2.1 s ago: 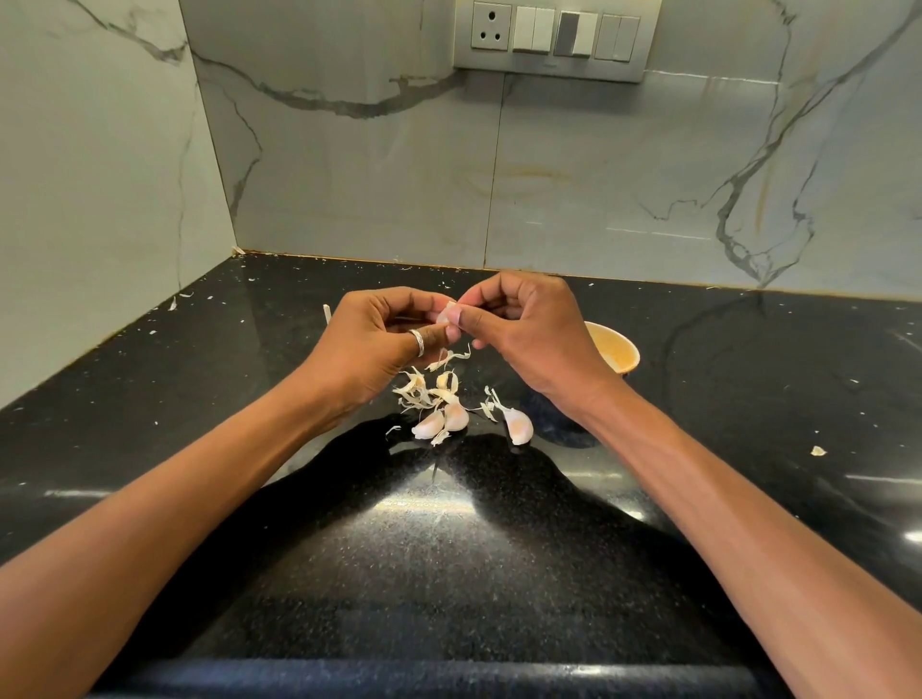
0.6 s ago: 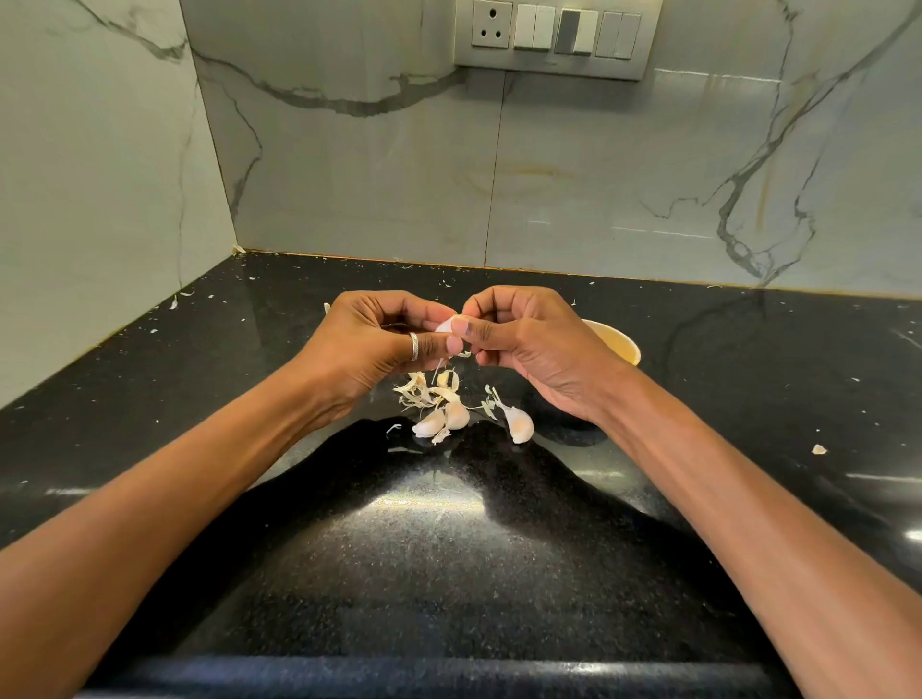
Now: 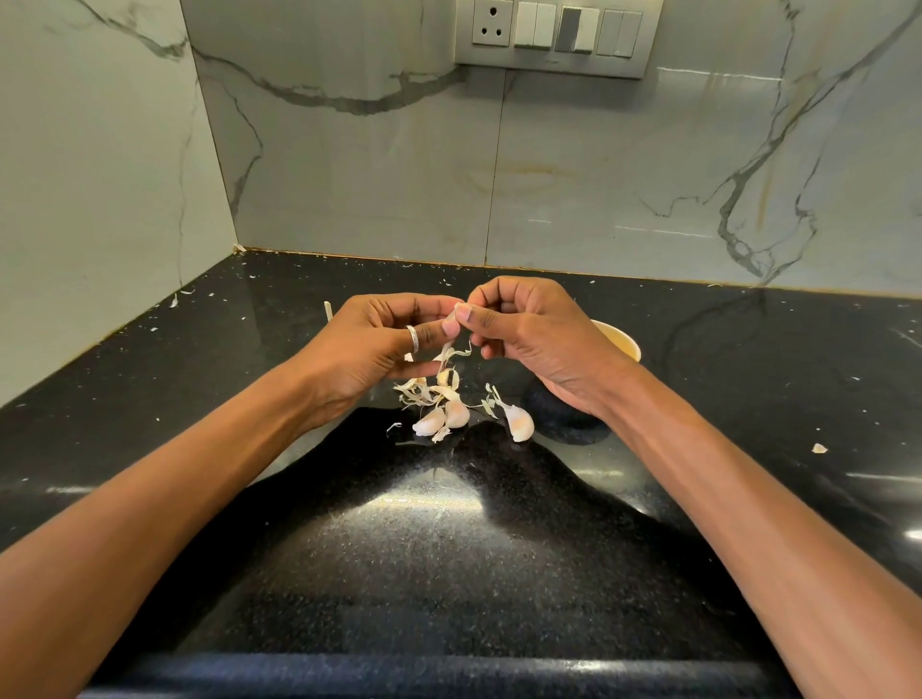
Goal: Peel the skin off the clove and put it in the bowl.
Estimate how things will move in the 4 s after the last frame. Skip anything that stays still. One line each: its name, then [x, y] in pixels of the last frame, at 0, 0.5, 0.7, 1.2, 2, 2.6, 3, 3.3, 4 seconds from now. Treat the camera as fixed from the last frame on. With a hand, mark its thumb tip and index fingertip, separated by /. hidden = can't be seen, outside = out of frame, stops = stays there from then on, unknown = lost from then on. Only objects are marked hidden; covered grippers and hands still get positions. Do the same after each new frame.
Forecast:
garlic clove: [455, 317] [454, 316] [449, 313] [433, 295] [421, 284] [450, 299] [449, 304] [452, 310] [455, 320]
left hand: [456, 328]/[466, 306] [456, 327]/[468, 306] [448, 322]/[458, 302] [427, 294]/[436, 277] [416, 279]/[422, 266] [442, 310]/[452, 291] [453, 323]/[457, 300] [452, 329]/[459, 306] [452, 335]/[465, 305]
right hand: [457, 319]/[462, 320] [459, 316]/[464, 320] [462, 315]/[467, 319] [466, 317]/[474, 322] [474, 339]/[471, 320] [450, 322]/[457, 308] [458, 318]/[462, 309] [456, 315]/[465, 310] [454, 335]/[467, 319]

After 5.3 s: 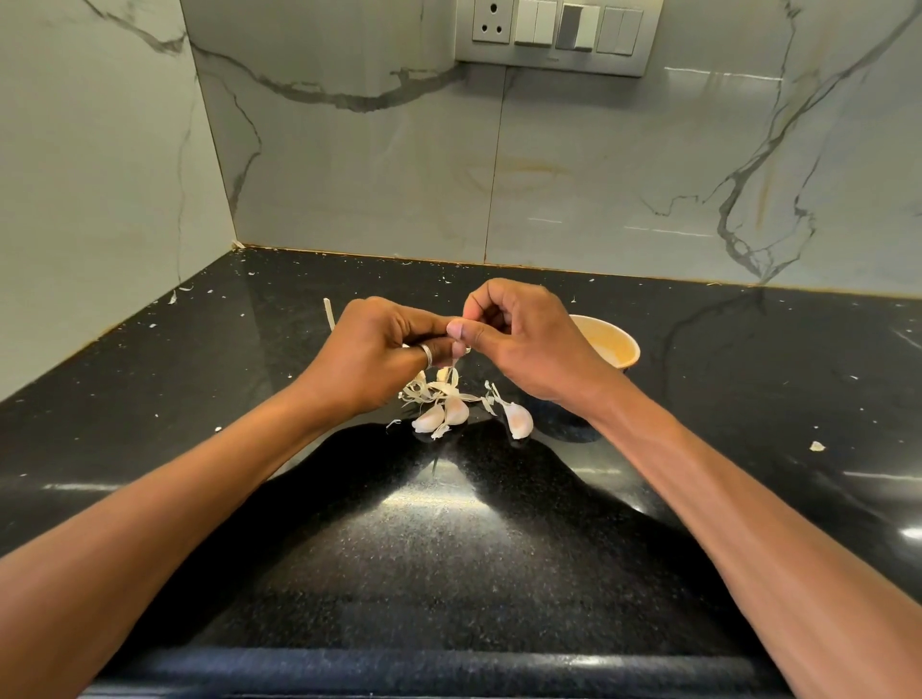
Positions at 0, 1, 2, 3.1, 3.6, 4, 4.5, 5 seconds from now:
garlic clove: [457, 333] [455, 327] [452, 320] [450, 311] [452, 296] [458, 298] [452, 320] [455, 314]
left hand: [455, 346]/[467, 330] [457, 339]/[468, 314] [455, 332]/[458, 308] [449, 324]/[458, 306] [436, 314]/[453, 292] [435, 306]/[441, 296] [447, 313]/[449, 314] [440, 318]/[444, 320]
right hand: [448, 325]/[463, 330] [451, 328]/[465, 330] [451, 318]/[460, 322] [461, 313]/[462, 307] [455, 316]/[450, 293] [451, 312]/[449, 303] [443, 333]/[438, 329] [454, 321]/[444, 332]

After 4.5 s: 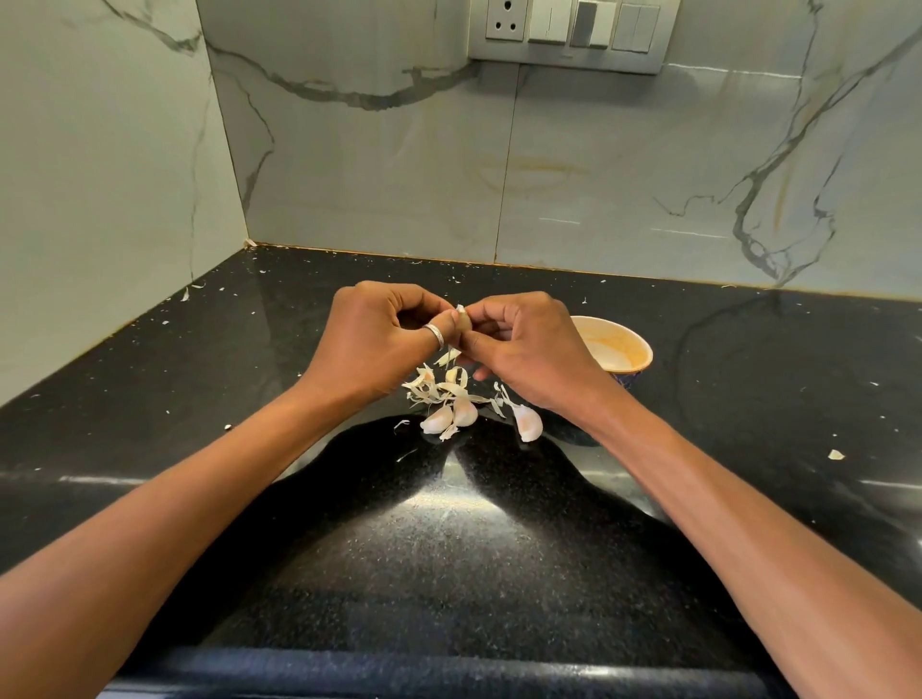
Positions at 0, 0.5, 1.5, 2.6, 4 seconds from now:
garlic clove: [462, 320] [465, 314] [458, 324] [472, 295] [469, 303]
left hand: [457, 313]/[459, 314] [450, 318]/[454, 320] [446, 317]/[453, 329] [446, 319]/[453, 318] [435, 319]/[443, 328]
right hand: [452, 334]/[448, 330] [464, 321]/[453, 332] [460, 334]/[448, 348] [476, 307]/[462, 289] [474, 298]/[450, 302]

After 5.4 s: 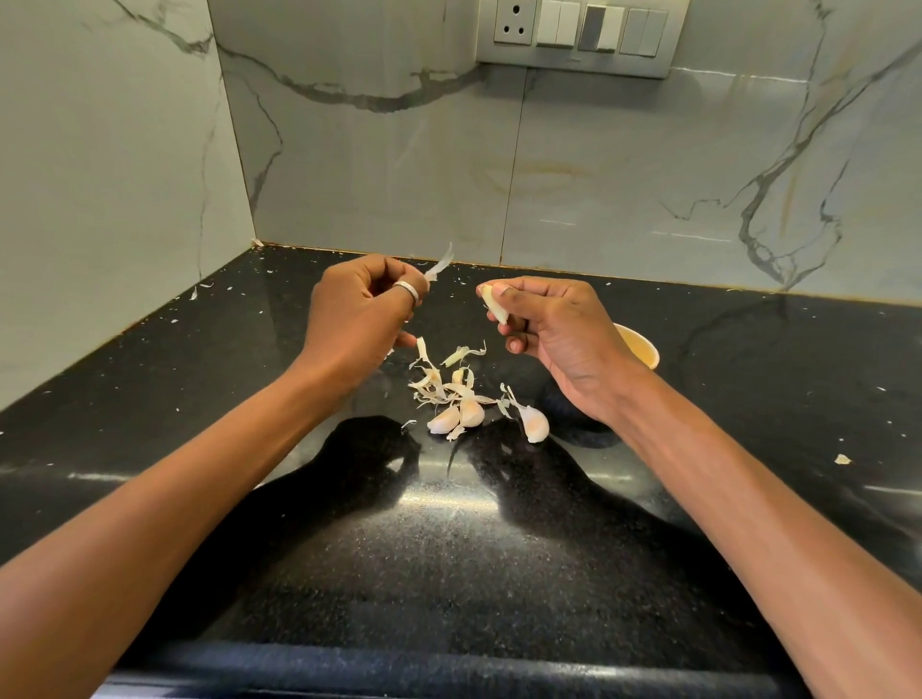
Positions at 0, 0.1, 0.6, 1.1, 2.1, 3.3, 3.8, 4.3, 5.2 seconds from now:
garlic clove: [494, 303] [496, 302] [499, 297] [474, 307] [467, 320] [460, 332] [461, 321] [461, 331] [467, 332]
thin strip of garlic skin: [439, 264] [460, 282] hidden hidden hidden hidden hidden hidden hidden
left hand: [417, 278]/[424, 285] [435, 291]/[438, 296] [446, 335]/[445, 334] [448, 299]/[455, 301] [451, 310]/[456, 309] [448, 318]/[455, 319] [455, 312]/[455, 313] [454, 318]/[457, 321] [450, 320]/[458, 318]
right hand: [496, 294]/[482, 293] [500, 292]/[486, 292] [505, 289]/[492, 287] [476, 313]/[468, 298] [466, 322]/[452, 306] [459, 338]/[445, 320] [464, 324]/[450, 313] [461, 342]/[444, 321] [461, 339]/[453, 325]

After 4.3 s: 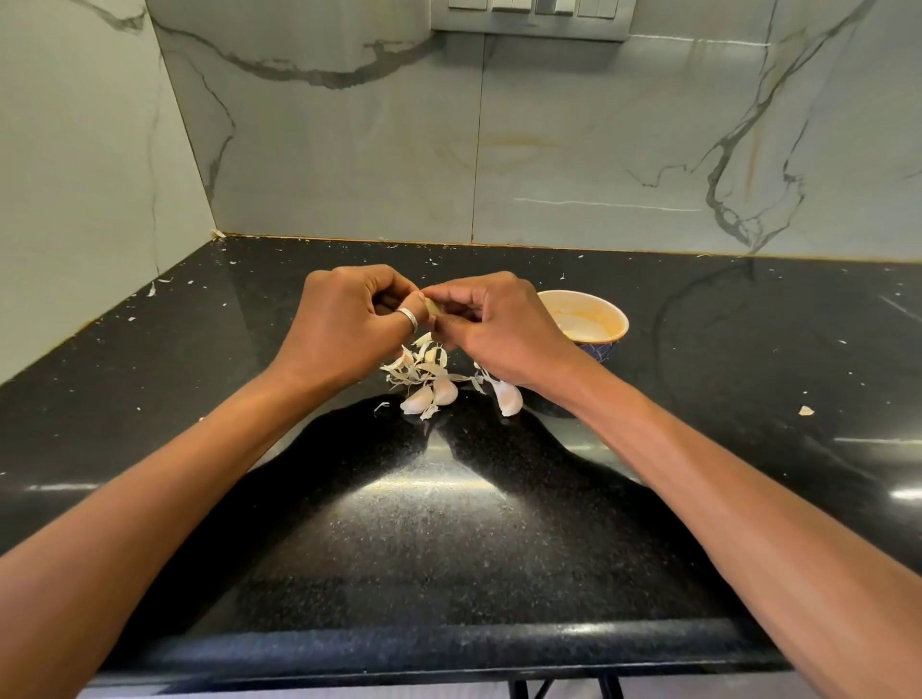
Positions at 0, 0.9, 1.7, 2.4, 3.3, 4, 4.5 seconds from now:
left hand: [421, 297]/[424, 299] [417, 299]/[426, 297] [429, 313]/[440, 298] [429, 324]/[436, 305] [433, 309]/[448, 295] [432, 317]/[444, 297] [435, 303]/[447, 284]
right hand: [430, 321]/[411, 301] [431, 318]/[422, 305] [441, 294]/[432, 314] [442, 312]/[452, 344] [457, 305]/[450, 338] [448, 310]/[454, 343] [457, 300]/[442, 326]

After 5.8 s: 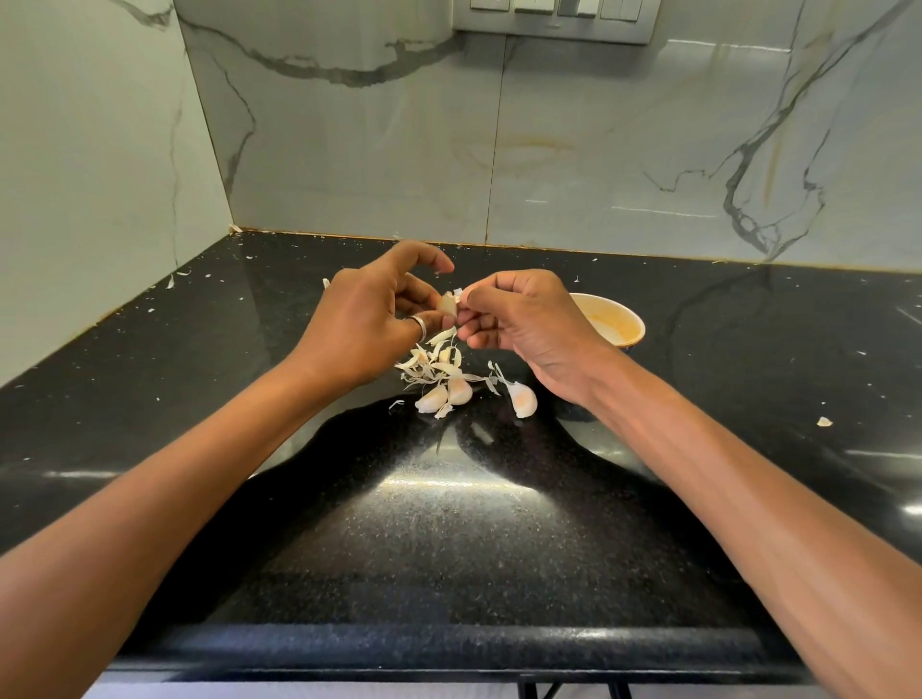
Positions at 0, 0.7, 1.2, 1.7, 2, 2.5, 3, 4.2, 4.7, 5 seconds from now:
garlic clove: [448, 303] [440, 276] [435, 273] [438, 290] [443, 291] [446, 295] stops
left hand: [452, 323]/[448, 273] [446, 287]/[430, 266] [439, 284]/[424, 263] [449, 305]/[431, 260] [448, 307]/[436, 275] [450, 310]/[447, 280] [452, 310]/[450, 282] [441, 293]/[435, 285] [441, 294]/[437, 287] [437, 285]/[433, 281]
right hand: [465, 305]/[458, 315] [468, 289]/[463, 298] [464, 286]/[463, 303] [460, 288]/[448, 290] [454, 295]/[447, 296] [452, 306]/[447, 297] [451, 309]/[452, 295] [446, 301]/[448, 300] [444, 303]/[452, 297] [460, 298]/[451, 293]

